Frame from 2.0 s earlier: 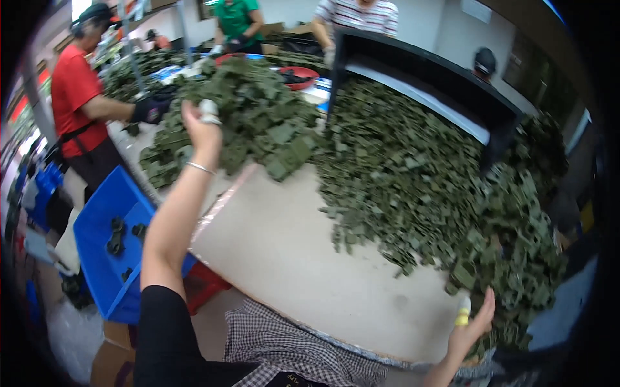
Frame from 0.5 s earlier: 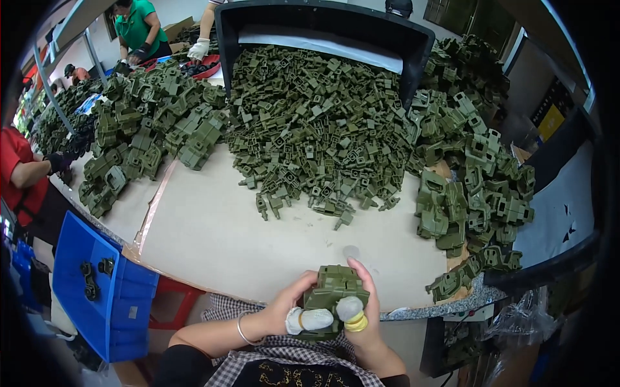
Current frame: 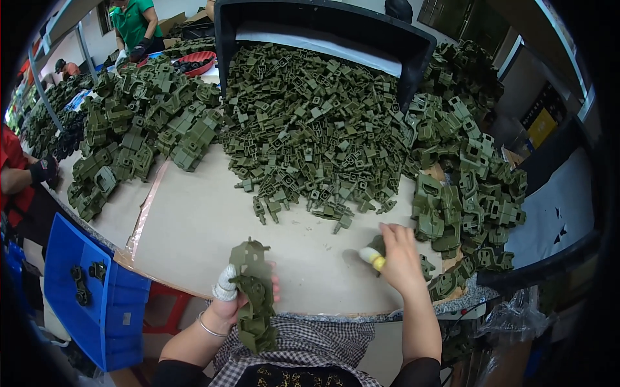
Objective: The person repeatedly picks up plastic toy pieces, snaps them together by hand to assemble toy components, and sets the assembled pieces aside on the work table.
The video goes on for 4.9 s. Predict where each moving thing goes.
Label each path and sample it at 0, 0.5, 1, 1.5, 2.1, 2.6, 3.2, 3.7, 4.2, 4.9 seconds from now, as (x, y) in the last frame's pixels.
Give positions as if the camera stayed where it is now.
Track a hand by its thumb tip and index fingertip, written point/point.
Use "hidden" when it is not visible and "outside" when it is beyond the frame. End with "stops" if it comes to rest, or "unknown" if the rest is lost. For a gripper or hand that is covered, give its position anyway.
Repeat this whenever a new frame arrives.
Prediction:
green toy vehicle body half: (254, 295) (256, 305) (283, 311) (311, 344) (300, 333) (267, 272) (330, 298) (338, 305) (284, 290) (268, 281)
green toy vehicle body half: (402, 261) (395, 262) (395, 262) (395, 262) (395, 262) (395, 262) (395, 262) (395, 262) (395, 262) (352, 259)
small green plastic insert: hidden (348, 220) (312, 305) hidden hidden hidden hidden hidden hidden hidden
left hand: (228, 262)/(268, 261) (246, 273)/(273, 272) (289, 330)/(288, 277) (300, 351)/(308, 330) (296, 332)/(307, 311) (231, 279)/(268, 285) (300, 326)/(296, 281) (311, 336)/(307, 290) (279, 278)/(295, 263) (231, 257)/(268, 248)
right hand: (374, 249)/(386, 224) (360, 225)/(360, 217) (314, 308)/(312, 296) (326, 333)/(321, 319) (322, 319)/(320, 309) (347, 233)/(355, 211) (310, 307)/(307, 296) (299, 318)/(296, 303) (310, 320)/(306, 305) (345, 302)/(363, 272)

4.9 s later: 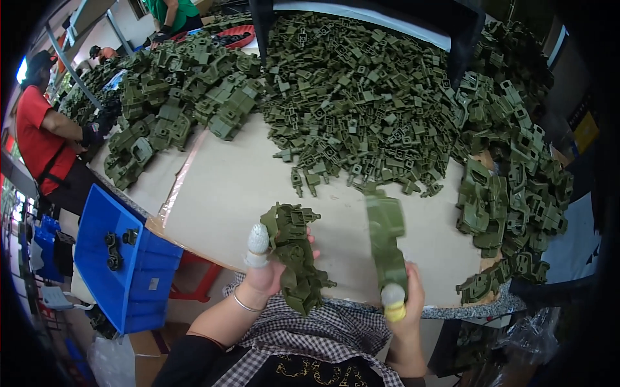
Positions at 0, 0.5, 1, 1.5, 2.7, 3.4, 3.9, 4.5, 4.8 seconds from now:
green toy vehicle body half: (295, 256) (275, 247) (280, 255) (304, 265) (313, 281) (310, 282) (311, 280) (287, 262) (334, 270)
green toy vehicle body half: (387, 242) (307, 260) (306, 266) (330, 272) (340, 281) (336, 281) (335, 277) (302, 257) (342, 262)
left hand: (259, 228)/(300, 222) (257, 238)/(296, 221) (270, 235)/(306, 225) (304, 257)/(330, 240) (323, 277)/(326, 250) (321, 273)/(320, 251) (319, 264)/(322, 247) (243, 230)/(284, 209) (327, 253)/(337, 209)
right hand: (373, 288)/(397, 258) (311, 305)/(337, 265) (325, 323)/(336, 272) (314, 289)/(362, 236) (334, 276)/(348, 239) (330, 275)/(346, 237) (325, 271)/(347, 235) (331, 302)/(329, 259) (354, 282)/(355, 244)

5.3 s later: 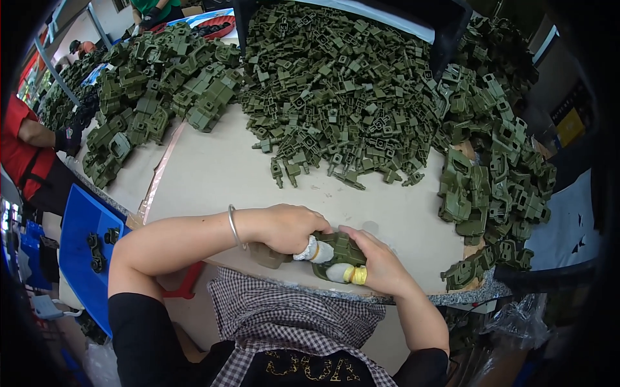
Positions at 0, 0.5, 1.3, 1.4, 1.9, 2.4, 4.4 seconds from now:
green toy vehicle body half: (310, 256) (315, 254) (328, 243) (329, 242) (321, 245) hidden hidden
green toy vehicle body half: (325, 247) (320, 241) (330, 231) (332, 230) (321, 234) hidden hidden
left hand: (314, 253)/(326, 233) (307, 234)/(322, 207) (290, 245)/(298, 216) (292, 248)/(299, 216) (299, 247)/(306, 212) (129, 101)/(114, 100) (266, 249)/(270, 224)
right hand: (338, 270)/(344, 229) (353, 258)/(347, 223) (304, 248)/(305, 211) (303, 254)/(306, 217) (305, 256)/(311, 213) (409, 259)/(425, 233) (404, 250)/(431, 225)

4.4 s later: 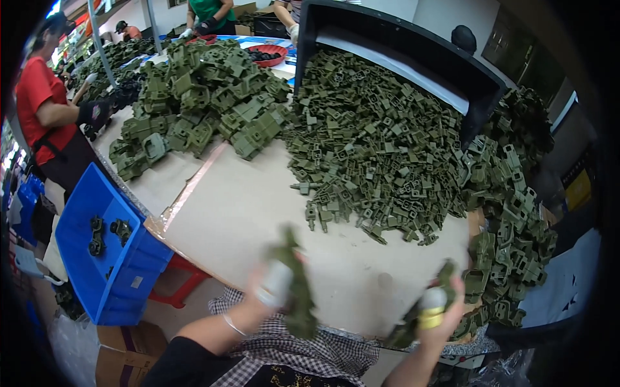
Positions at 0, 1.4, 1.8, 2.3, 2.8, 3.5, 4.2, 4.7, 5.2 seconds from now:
green toy truck body half: (295, 285) (307, 303) (308, 333) (318, 352) (326, 356) (271, 250) (301, 244) (375, 318) (375, 325)
green toy truck body half: (426, 305) (409, 291) stops
small green plastic insert: hidden (338, 290) (333, 322) hidden hidden hidden hidden hidden hidden
left hand: (289, 283)/(294, 261) (308, 275)/(330, 273) (308, 341)/(325, 306) (307, 360)/(317, 346) (310, 366)/(310, 353) (252, 266)/(279, 270) (279, 278)/(306, 273) (333, 343)/(346, 303) (342, 347)/(347, 307)
right hand: (411, 299)/(436, 280) (347, 308)/(350, 299) (332, 334)/(332, 322) (338, 346)/(333, 333) (341, 352)/(339, 341) (342, 268)/(346, 246) (319, 317)/(323, 305) (326, 339)/(331, 319) (318, 329)/(324, 306)

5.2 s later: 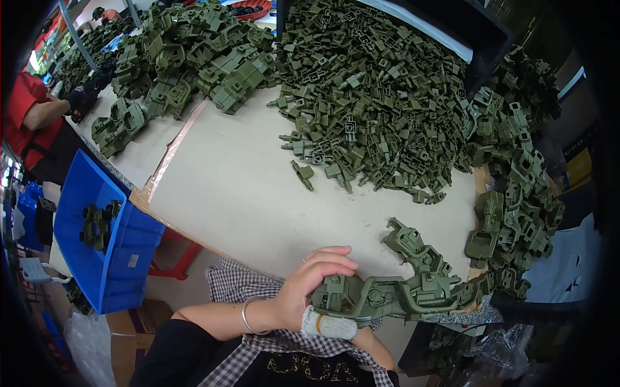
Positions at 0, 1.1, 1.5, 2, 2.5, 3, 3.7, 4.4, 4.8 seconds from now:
green toy truck body half: (383, 298) (288, 221) (294, 233) (297, 235) (307, 229) (303, 224) (316, 240) (320, 258) (344, 250)
green toy truck body half: (418, 256) (378, 265) (320, 234) (318, 233) (332, 231) (318, 219) (318, 227) (328, 247) (346, 234)
left hand: (345, 322)/(351, 276) (261, 213)/(300, 215) (283, 249)/(318, 213) (297, 235)/(321, 217) (315, 233)/(327, 217) (319, 242)/(323, 215) (299, 276)/(304, 248) (334, 257)/(342, 239) (295, 241)/(309, 212)
right hand: (320, 300)/(327, 273) (382, 296)/(406, 266) (313, 291)/(362, 253) (312, 283)/(350, 245) (317, 275)/(358, 240) (318, 270)/(359, 231) (346, 272)/(357, 231) (348, 272)/(356, 233) (381, 270)/(393, 226)

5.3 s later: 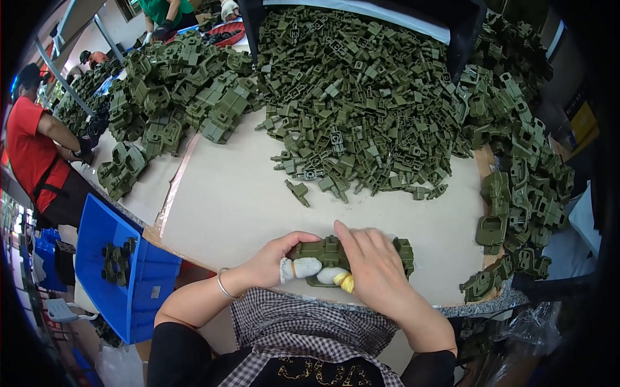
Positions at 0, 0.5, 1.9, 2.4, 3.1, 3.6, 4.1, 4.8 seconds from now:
green toy vehicle shell half: hidden hidden (494, 212) (463, 198) (338, 294) (288, 294) (289, 283) (302, 301)
green toy vehicle shell half: hidden hidden hidden (472, 195) (353, 289) (463, 259) (446, 246) (446, 246)
small green plastic insert: hidden hidden hidden hidden hidden hidden (400, 206) (337, 296)
left hand: (313, 268)/(319, 242) (317, 268)/(324, 240) (261, 211)/(249, 180) (312, 266)/(305, 224) (339, 290)/(340, 252) (273, 251)/(299, 251) (283, 246)/(311, 247) (318, 298)/(327, 253)
right hand: (348, 262)/(345, 228) (339, 281)/(342, 238) (476, 281)/(488, 266) (475, 231)/(483, 216) (344, 301)/(372, 251) (425, 228)/(440, 205) (395, 219)/(405, 209) (346, 303)/(337, 290)

